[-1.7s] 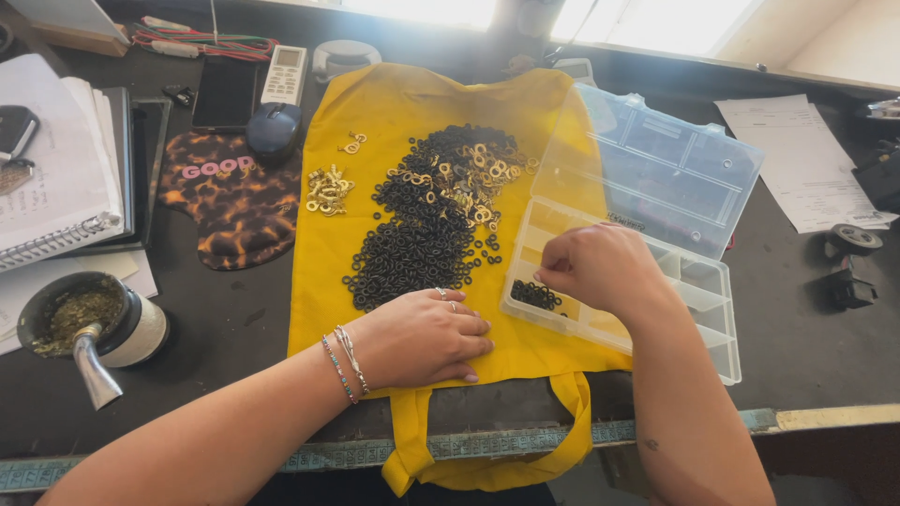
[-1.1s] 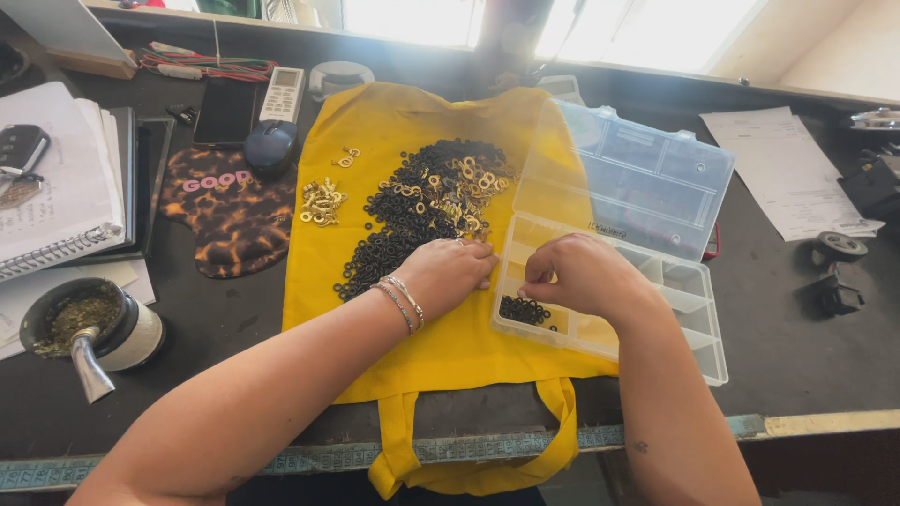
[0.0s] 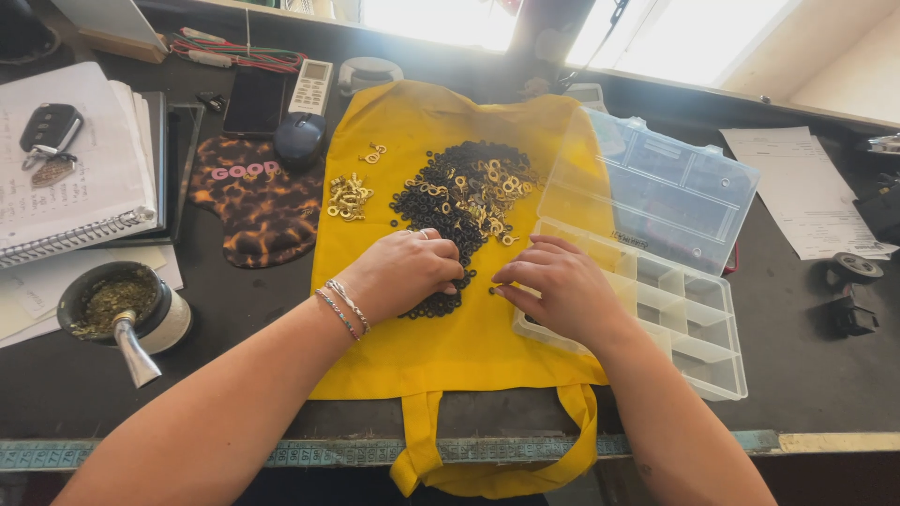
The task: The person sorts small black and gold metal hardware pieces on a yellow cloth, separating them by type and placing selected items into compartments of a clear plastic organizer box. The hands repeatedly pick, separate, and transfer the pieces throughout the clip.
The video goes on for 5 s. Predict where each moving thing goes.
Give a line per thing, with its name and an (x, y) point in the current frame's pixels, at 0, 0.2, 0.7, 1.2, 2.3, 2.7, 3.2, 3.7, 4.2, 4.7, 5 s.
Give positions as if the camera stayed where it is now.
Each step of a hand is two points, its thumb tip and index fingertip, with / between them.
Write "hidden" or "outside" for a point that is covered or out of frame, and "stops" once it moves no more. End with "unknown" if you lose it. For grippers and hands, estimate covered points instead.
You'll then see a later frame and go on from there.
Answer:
small black ring: hidden (460, 279) (478, 268) (515, 287) hidden hidden hidden hidden hidden hidden hidden
small black ring: hidden hidden hidden hidden (464, 291) (485, 279) (544, 316) hidden hidden hidden hidden
small black ring: hidden hidden hidden hidden hidden hidden hidden (490, 292) (509, 279) (549, 308) hidden
left hand: (461, 291)/(450, 277) (463, 285)/(448, 276) (479, 272)/(476, 270) (482, 276)/(485, 273) (464, 288)/(463, 287) (497, 293)/(489, 291) (466, 304)/(455, 302) (490, 287)/(479, 280) (508, 284)/(508, 283) (464, 276)/(454, 271) (460, 281)/(449, 274)
right hand: (501, 292)/(502, 284) (498, 291)/(499, 281) (491, 294)/(484, 273) (518, 287)/(515, 283) (517, 302)/(512, 288) (497, 301)/(485, 287) (553, 325)/(540, 319) (530, 287)/(529, 273) (509, 292)/(512, 284) (552, 314)/(549, 304) (495, 295)/(497, 285)

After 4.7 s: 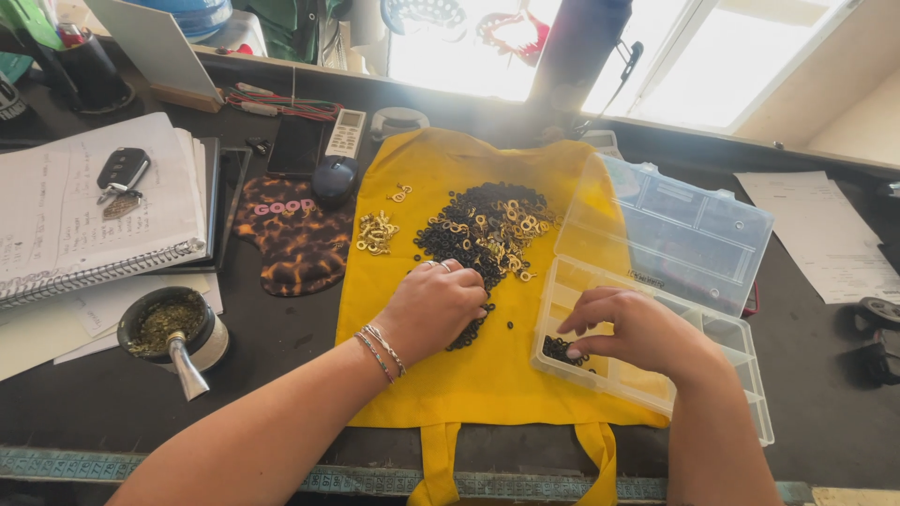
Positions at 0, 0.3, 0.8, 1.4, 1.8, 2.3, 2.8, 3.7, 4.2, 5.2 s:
small black ring: hidden hidden (489, 304) (557, 334) hidden hidden hidden hidden hidden hidden
small black ring: hidden hidden hidden hidden hidden (517, 324) (561, 350) hidden hidden hidden
small black ring: hidden hidden hidden hidden hidden hidden hidden (523, 315) (552, 327) hidden
left hand: (482, 309)/(474, 304) (478, 315)/(468, 307) (487, 301)/(479, 300) (479, 324)/(475, 316) (479, 321)/(467, 322) (511, 325)/(510, 321) (503, 318)/(502, 309) (524, 318)/(530, 284) (485, 307)/(493, 286) (469, 321)/(466, 315)
right hand: (568, 348)/(565, 338) (512, 329)/(515, 319) (514, 318)/(514, 305) (562, 336)/(557, 331) (568, 347)/(554, 340) (520, 340)/(518, 319) (567, 350)/(558, 351) (525, 332)/(519, 318) (554, 327)/(552, 326) (543, 331)/(541, 325)

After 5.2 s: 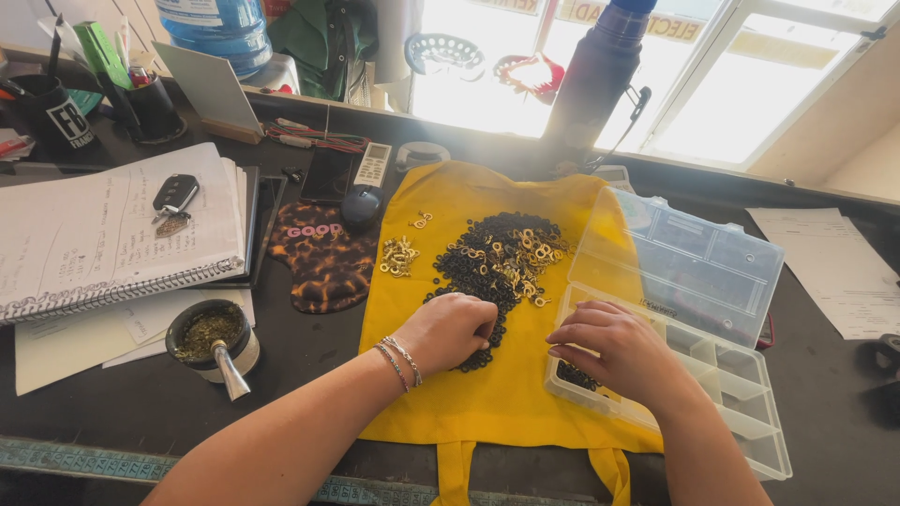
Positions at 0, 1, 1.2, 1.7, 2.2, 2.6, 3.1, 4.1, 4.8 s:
small black ring: hidden hidden hidden (502, 338) (539, 335) (577, 371) hidden hidden hidden
left hand: (485, 342)/(483, 335) (496, 336)/(483, 327) (494, 340)/(486, 335) (508, 337)/(491, 329) (533, 341)/(552, 306) (501, 339)/(493, 332) (506, 329)/(498, 330) (497, 338)/(493, 331) (535, 339)/(541, 310)
right hand: (557, 353)/(555, 347) (584, 381)/(577, 376) (582, 368)/(582, 363) (558, 356)/(559, 348) (545, 342)/(547, 334) (578, 379)/(579, 373) (564, 351)/(561, 343) (580, 375)/(572, 371) (547, 356)/(543, 347)

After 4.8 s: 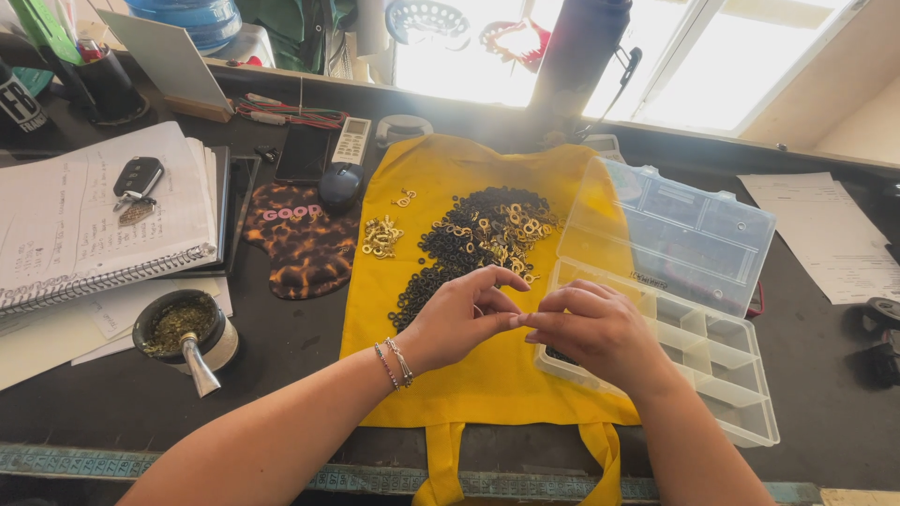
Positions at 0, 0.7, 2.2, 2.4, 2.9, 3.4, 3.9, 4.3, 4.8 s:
small black ring: (522, 319) (563, 342) hidden hidden hidden hidden hidden hidden hidden
small black ring: hidden hidden hidden (493, 314) (527, 308) (562, 350) hidden hidden hidden
left hand: (522, 320)/(527, 290) (488, 327)/(480, 323) (475, 334)/(468, 329) (495, 317)/(485, 318) (529, 310)/(529, 310) (466, 321)/(459, 306) (467, 310)/(459, 305) (470, 322)/(463, 317) (501, 334)/(490, 293)
right hand: (533, 337)/(529, 328) (566, 344)/(566, 344) (564, 344)/(554, 333) (545, 329)/(543, 310) (535, 321)/(533, 314) (569, 354)/(558, 352) (557, 334)/(552, 328) stops

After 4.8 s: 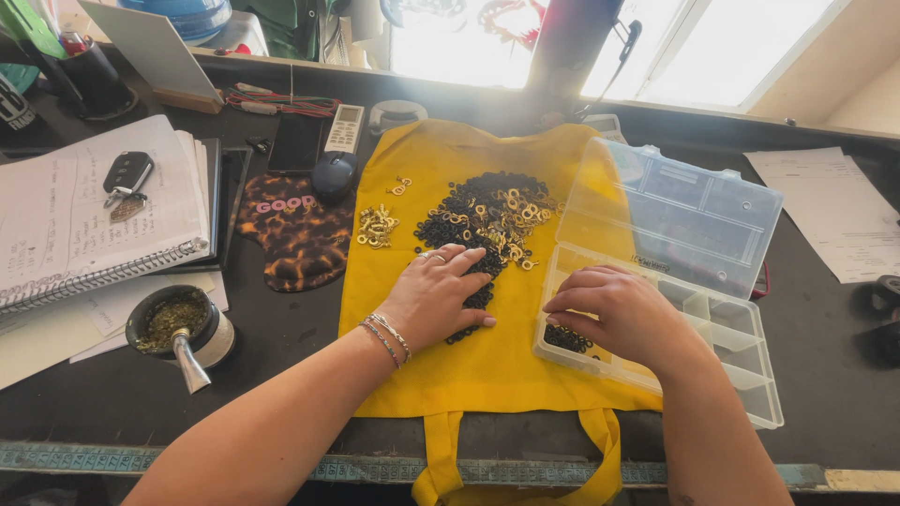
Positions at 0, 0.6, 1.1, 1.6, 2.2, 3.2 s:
left hand: (498, 322)/(487, 280) (477, 310)/(477, 300) (477, 313)/(471, 303) (501, 310)/(498, 304) (518, 315)/(512, 308) (523, 313)/(520, 322)
right hand: (555, 321)/(553, 317) (555, 321)/(553, 319) (555, 322)/(551, 319) (520, 317)/(518, 301) (533, 314)/(539, 313) (521, 316)/(529, 305)

